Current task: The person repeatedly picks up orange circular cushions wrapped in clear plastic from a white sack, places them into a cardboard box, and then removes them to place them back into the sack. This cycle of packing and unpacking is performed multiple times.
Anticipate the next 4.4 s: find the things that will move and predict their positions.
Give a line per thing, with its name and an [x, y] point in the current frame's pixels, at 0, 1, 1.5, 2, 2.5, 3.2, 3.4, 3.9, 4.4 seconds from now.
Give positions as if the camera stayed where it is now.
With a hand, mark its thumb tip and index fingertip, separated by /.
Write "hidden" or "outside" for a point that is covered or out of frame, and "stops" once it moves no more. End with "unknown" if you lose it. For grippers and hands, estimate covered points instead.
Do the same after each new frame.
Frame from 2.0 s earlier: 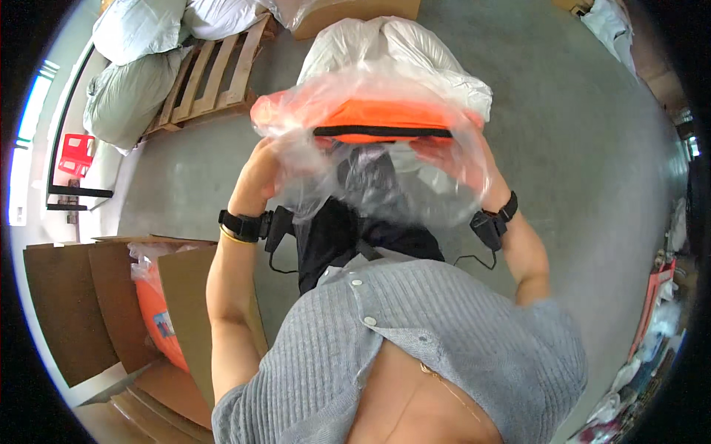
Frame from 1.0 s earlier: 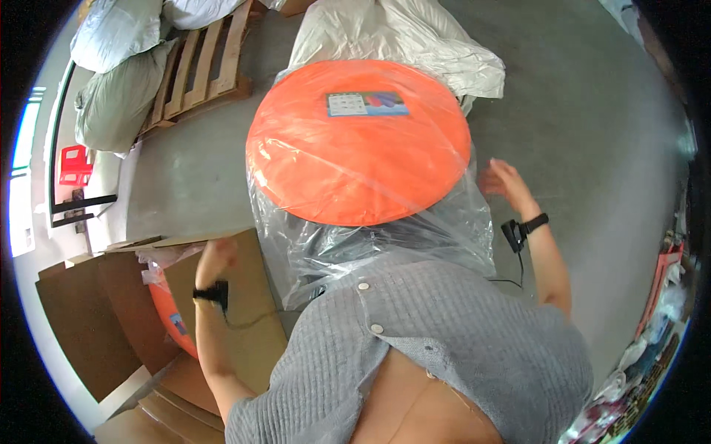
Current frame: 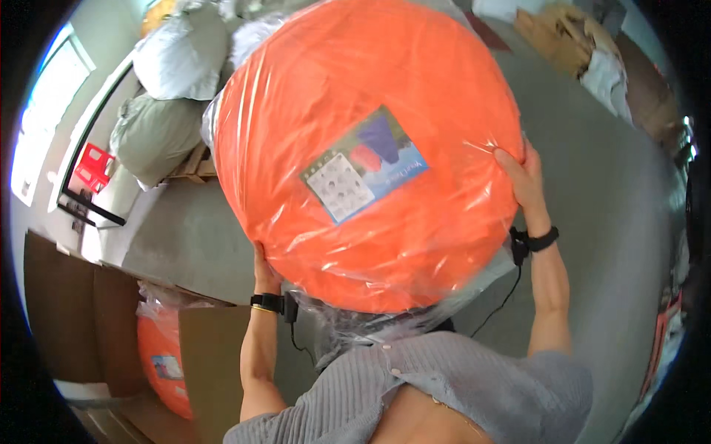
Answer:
round orange cushion in clear plastic: [367, 150] [359, 141] [367, 219] [423, 191] [396, 216] [411, 231] [413, 229] [410, 226] [444, 216]
white sheet of labels: hidden [454, 256] [454, 256] [454, 256] [454, 256] [454, 256] [454, 256] [468, 246] [491, 244]
left hand: [257, 240]/[276, 227] [242, 237]/[254, 216] [229, 193]/[244, 190] [302, 150]/[309, 161] [263, 189]/[274, 191] [364, 306]/[380, 287] [355, 311]/[359, 308] [345, 290]/[354, 280] [458, 250]/[463, 208]
right hand: [500, 151]/[501, 131] [568, 162]/[560, 153] [509, 186]/[493, 182] [523, 233]/[509, 230] [516, 215]/[503, 205] [468, 280]/[460, 279] [467, 274]/[466, 274] [472, 255]/[468, 257] [534, 213]/[533, 186]

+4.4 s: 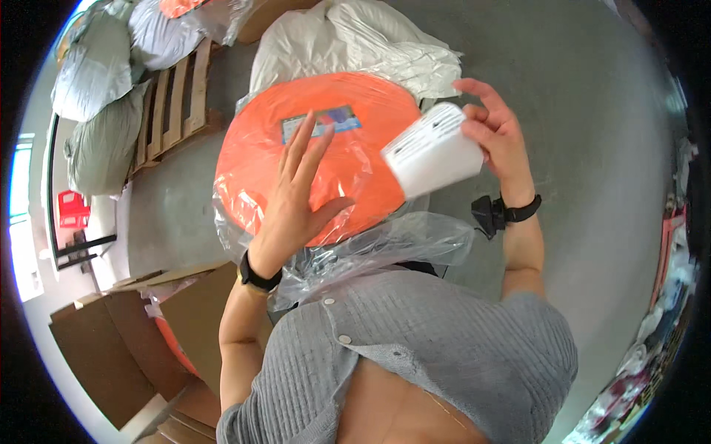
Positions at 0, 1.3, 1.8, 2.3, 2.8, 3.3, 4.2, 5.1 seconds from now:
round orange cushion in clear plastic: [322, 158] [315, 157] [318, 164] [280, 116] [230, 157] [228, 157] [234, 137] [235, 137]
white sheet of labels: [433, 152] [215, 125] [241, 133] [155, 144] [149, 265] [148, 267] [167, 290] [163, 275]
small white sticker: hidden hidden [429, 107] [470, 52] [486, 24] [261, 215] [200, 183] [206, 171]
left hand: [353, 192]/[346, 141] [197, 129]/[210, 133] [228, 132]/[236, 138] [138, 165]/[153, 152] [142, 302]/[143, 279] [145, 302]/[144, 284] [152, 311]/[148, 291] [148, 303]/[142, 287]
right hand: [463, 125]/[459, 87] [413, 125]/[439, 98] [418, 135]/[435, 112] [445, 83]/[471, 59] [464, 58]/[489, 33] [282, 192]/[272, 175] [367, 101]/[362, 72] [357, 115]/[341, 80]

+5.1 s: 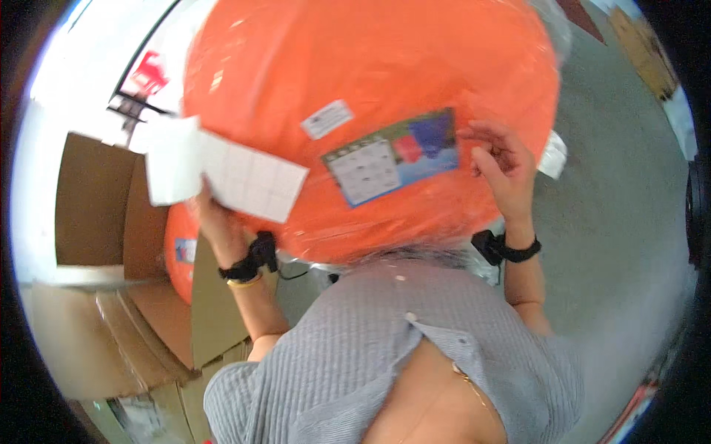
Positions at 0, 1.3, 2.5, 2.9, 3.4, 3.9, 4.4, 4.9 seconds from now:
round orange cushion in clear plastic: [369, 111] [355, 105] [346, 113] [344, 115] [345, 120] [369, 122] [367, 123] [135, 205]
white sheet of labels: [222, 169] [576, 211] [487, 234] [521, 205] [526, 151] hidden hidden hidden
small white sticker: [327, 119] [237, 135] [224, 131] [222, 132] [218, 145] [292, 138] [321, 110] hidden
left hand: [201, 175]/[204, 161] [170, 193]/[190, 188] [167, 188]/[183, 178] [167, 186]/[183, 175] [166, 189]/[184, 186] [203, 194]/[213, 182] [272, 196]/[269, 173] [94, 259]/[93, 252]
right hand: [472, 153]/[475, 124] [581, 239]/[582, 239] [496, 226]/[495, 225] [518, 211]/[522, 213] [534, 164]/[536, 160] [505, 188]/[495, 173] [491, 144]/[485, 138] [315, 47]/[308, 52]

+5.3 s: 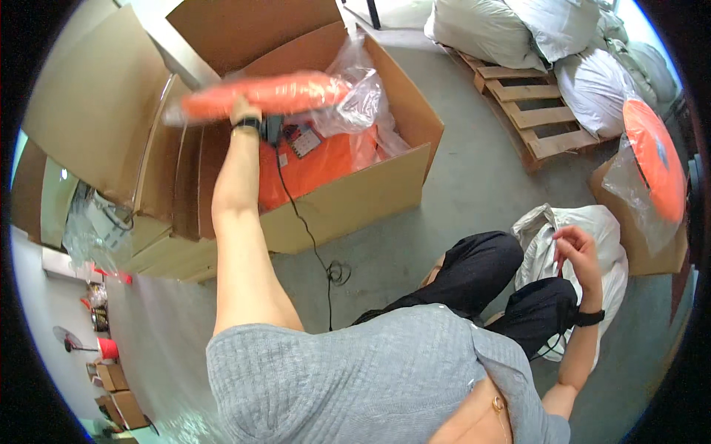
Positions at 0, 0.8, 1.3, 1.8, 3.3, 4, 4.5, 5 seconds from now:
round orange cushion in clear plastic: [267, 97] [361, 117] stops
white sheet of labels: hidden [588, 328] [585, 328] [585, 328] [511, 363] [493, 374] [504, 378] [504, 378]
left hand: [276, 104]/[270, 91] [472, 156]/[479, 146] [582, 266]/[583, 266] [571, 282]/[571, 282] [563, 261]/[565, 263] stops
right hand: [568, 246]/[565, 244] [601, 340]/[602, 340] [560, 337]/[555, 336] [539, 334]/[535, 336] [504, 398]/[503, 395] [498, 384]/[499, 381] [554, 325]/[553, 321] [564, 334]/[560, 329]

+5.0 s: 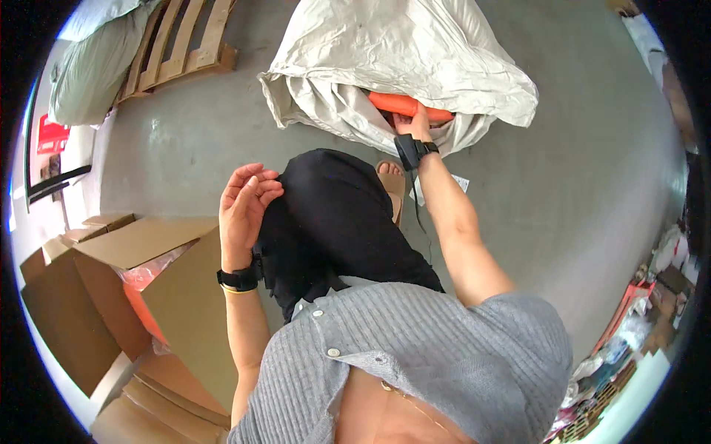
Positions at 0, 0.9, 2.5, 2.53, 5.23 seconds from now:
round orange cushion in clear plastic: [409, 105] [397, 314] hidden hidden [332, 370]
left hand: [252, 179]/[260, 165] [291, 170]/[300, 157] unknown
right hand: [418, 99]/[411, 100] [458, 218]/[413, 220] unknown

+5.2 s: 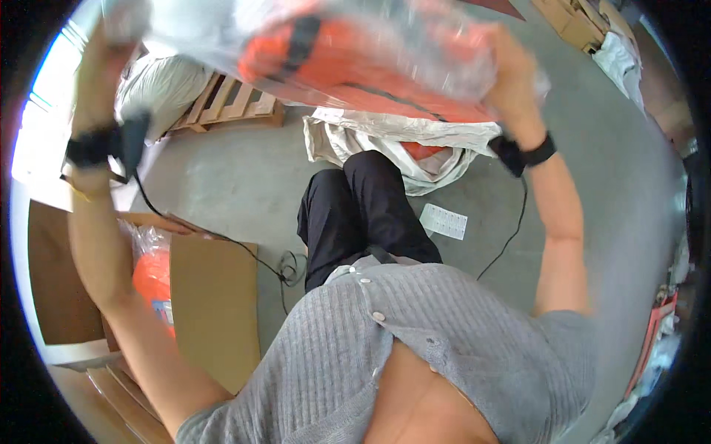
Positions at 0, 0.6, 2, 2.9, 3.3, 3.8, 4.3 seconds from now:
round orange cushion in clear plastic: [367, 61] [393, 166] [332, 23] [316, 51] [311, 59] [333, 78] [381, 178]
left hand: [135, 28]/[137, 27] [258, 244]/[253, 250] [182, 145]/[197, 124] [134, 119]/[151, 100] [126, 132]/[149, 129] [267, 190]/[251, 175] [296, 199]/[299, 198]
right hand: [470, 65]/[473, 39] [495, 277]/[495, 280] [503, 86]/[493, 77] [522, 42]/[502, 31] outside [471, 127]/[470, 111] [473, 191]/[465, 191]

